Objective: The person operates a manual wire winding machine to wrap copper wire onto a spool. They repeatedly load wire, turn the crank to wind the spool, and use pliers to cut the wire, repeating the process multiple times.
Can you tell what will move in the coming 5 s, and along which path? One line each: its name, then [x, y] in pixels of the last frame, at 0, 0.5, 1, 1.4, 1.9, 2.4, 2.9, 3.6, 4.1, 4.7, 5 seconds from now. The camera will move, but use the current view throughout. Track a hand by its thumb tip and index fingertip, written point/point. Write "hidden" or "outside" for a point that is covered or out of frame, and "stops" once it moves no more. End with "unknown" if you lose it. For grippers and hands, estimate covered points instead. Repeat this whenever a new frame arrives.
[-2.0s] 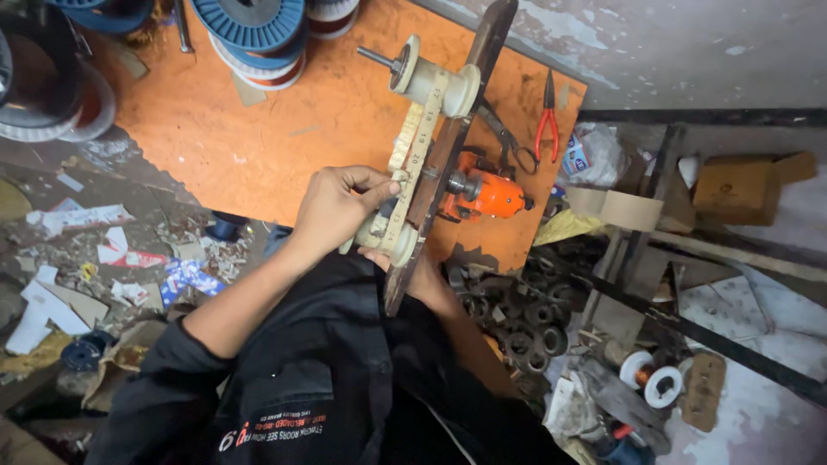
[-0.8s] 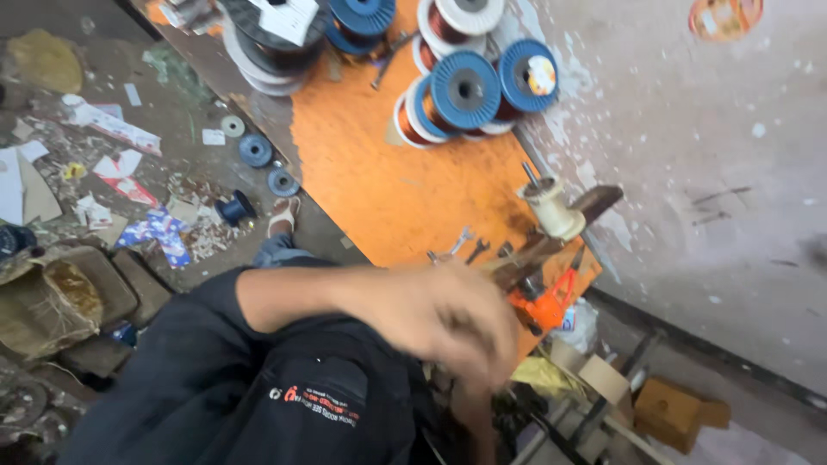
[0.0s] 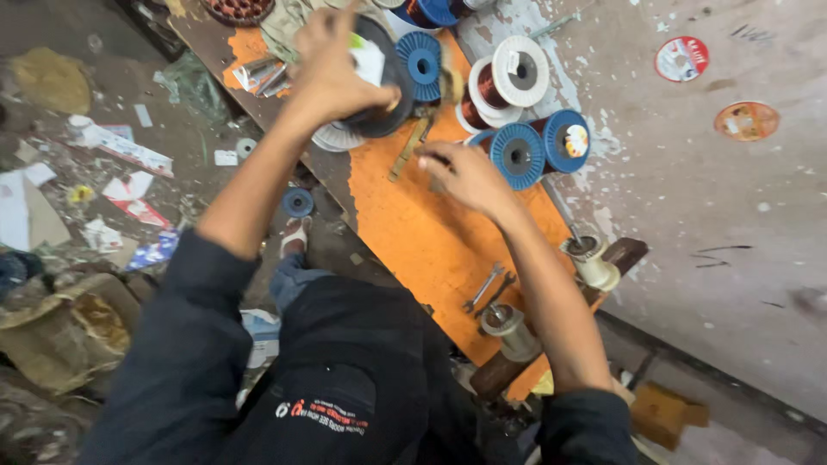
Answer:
black spool of copper wire: [368, 80] [411, 164] [440, 267] [465, 324] [413, 369] [332, 372] [358, 316] [428, 402] stops
orange hand-crank winder with bobbin arm: [569, 304] [569, 304] [569, 304] [569, 304] [569, 304] [569, 304] [569, 304] [569, 304] [569, 304] [589, 429] outside
left hand: [392, 99]/[358, 4] [407, 209]/[351, 135] [432, 357]/[380, 293] [450, 429]/[397, 343] [404, 463]/[343, 394] [363, 393]/[325, 356] [380, 346]/[389, 317] outside outside outside outside
right hand: [429, 162]/[428, 151] [442, 238]/[425, 223] [477, 349]/[496, 333] [496, 385]/[504, 371] outside outside outside outside [570, 445]/[598, 443] [561, 438]/[585, 434] outside

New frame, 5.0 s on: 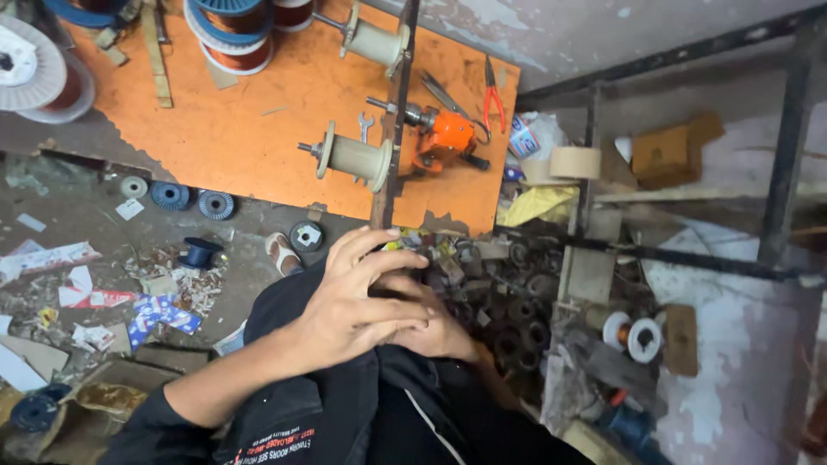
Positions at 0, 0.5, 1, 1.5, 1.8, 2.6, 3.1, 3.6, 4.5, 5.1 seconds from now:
orange hand-crank winder with bobbin arm: [411, 123] [386, 137] [400, 116] [377, 145] [389, 150] [387, 132] [388, 154] [422, 136] [434, 130] [432, 116]
left hand: [400, 319]/[407, 312] [342, 314]/[359, 251] [320, 179]/[326, 167] [331, 166]/[341, 144] [318, 143]/[320, 139] [327, 143]/[312, 141] [331, 154]/[331, 150] [325, 159]/[337, 144] [345, 204]/[349, 205] [325, 236]/[327, 231]
right hand: [387, 321]/[388, 288] [376, 268]/[377, 261] [398, 202]/[402, 196] [423, 194]/[430, 190] [438, 157]/[445, 155] [424, 166]/[430, 162] [403, 208]/[409, 199] [418, 118]/[426, 111] [458, 180]/[473, 160] [458, 189]/[469, 185]

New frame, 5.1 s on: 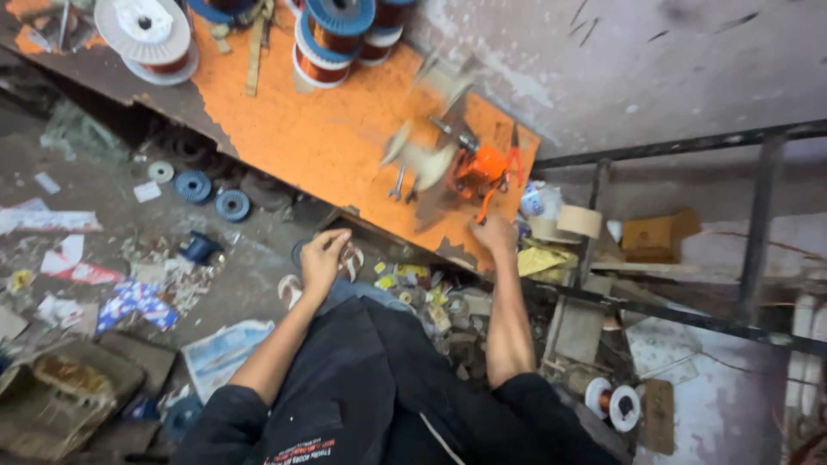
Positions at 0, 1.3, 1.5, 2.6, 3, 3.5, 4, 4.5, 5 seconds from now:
orange hand-crank winder with bobbin arm: [463, 149] [460, 158] [464, 154] [464, 159] [463, 163] [461, 168] [465, 155] [461, 163] [467, 168]
left hand: [347, 236]/[348, 233] [348, 214]/[350, 212] [349, 215]/[351, 214] [350, 216]/[354, 214] [350, 216]/[353, 214] [353, 214]/[355, 213] stops
right hand: [469, 223]/[480, 222] [487, 172]/[495, 164] [495, 198]/[492, 218] [538, 181]/[531, 208] [493, 155]/[500, 154] [560, 141]/[551, 161] [528, 197]/[522, 223] [486, 190]/[485, 206] [519, 138]/[523, 161]

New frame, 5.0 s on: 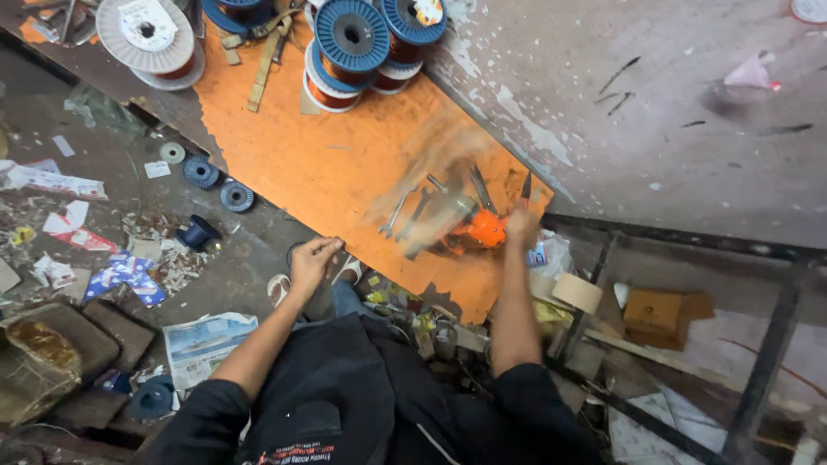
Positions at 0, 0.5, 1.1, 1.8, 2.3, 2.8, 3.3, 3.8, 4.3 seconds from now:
right hand: [522, 192]/[522, 215] [570, 208]/[552, 228] [567, 215]/[551, 234] [554, 200]/[547, 220] [550, 237]/[532, 254] [490, 297]/[487, 283] [468, 272]/[468, 261] [519, 228]/[532, 230] [505, 207]/[509, 224]

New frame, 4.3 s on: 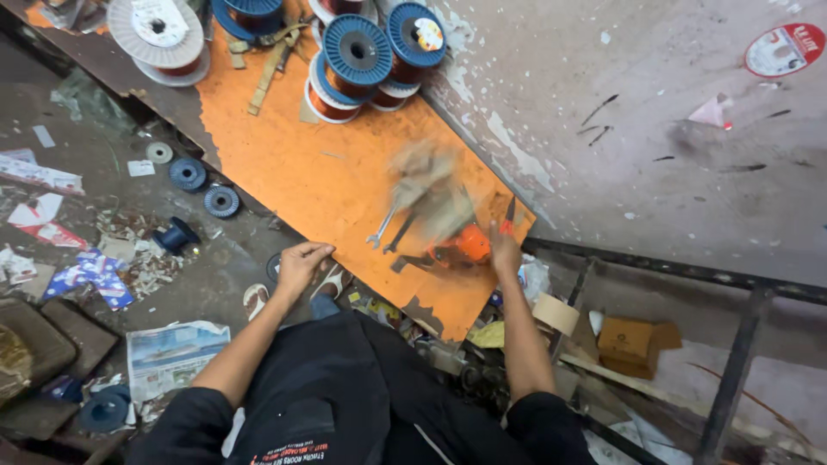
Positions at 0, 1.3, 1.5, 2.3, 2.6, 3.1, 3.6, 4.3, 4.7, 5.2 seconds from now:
orange hand-crank winder with bobbin arm: [452, 222] [451, 225] [450, 223] [443, 207] [441, 201] [391, 246] [420, 248] [474, 268] [510, 251] [483, 232]
left hand: [330, 247]/[333, 249] [335, 258]/[338, 262] [338, 257]/[342, 261] [399, 252]/[398, 250] [382, 251]/[382, 251] [267, 254]/[273, 258] [241, 299]/[244, 302] [452, 228]/[443, 201] [431, 242]/[451, 191] [428, 237]/[452, 193]
right hand: [491, 226]/[494, 243] [474, 285]/[472, 304] [473, 285]/[471, 305] [454, 177]/[455, 165] [410, 175]/[449, 166] [392, 196]/[426, 168] [411, 221]/[424, 204] [415, 240]/[436, 218] [477, 302]/[500, 299] [487, 247]/[485, 248]

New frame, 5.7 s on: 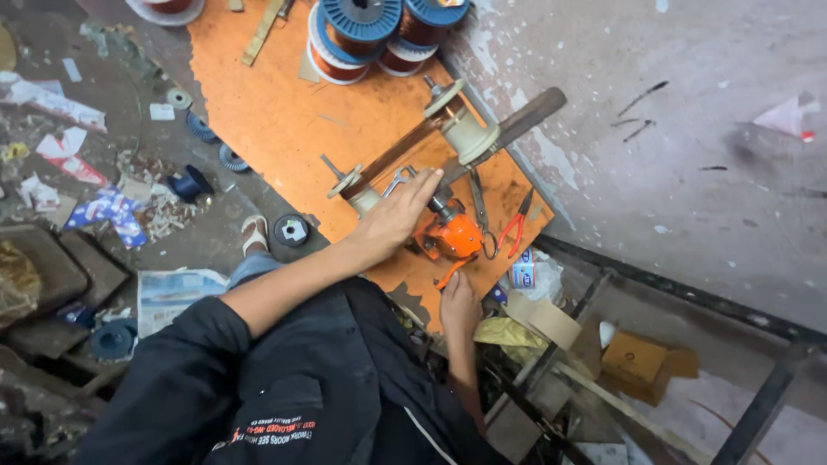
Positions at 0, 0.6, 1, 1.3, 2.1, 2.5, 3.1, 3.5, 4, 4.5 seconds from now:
orange hand-crank winder with bobbin arm: [442, 200] [394, 202] stops
left hand: [412, 212]/[435, 168] [283, 237]/[293, 236] [269, 270]/[277, 263] [280, 200]/[281, 198] [236, 249]/[252, 239] [219, 300]/[235, 306] [234, 279]/[259, 286] [247, 261]/[267, 251] [257, 257]/[270, 245] [251, 264]/[267, 258]
right hand: [454, 271]/[453, 273] [378, 242]/[386, 236] [353, 193]/[332, 196] [351, 209]/[343, 199] [266, 267]/[254, 262] [259, 303]/[250, 265] [219, 322]/[198, 310] [273, 285]/[261, 281] [251, 293]/[237, 289] [246, 307]/[235, 300]

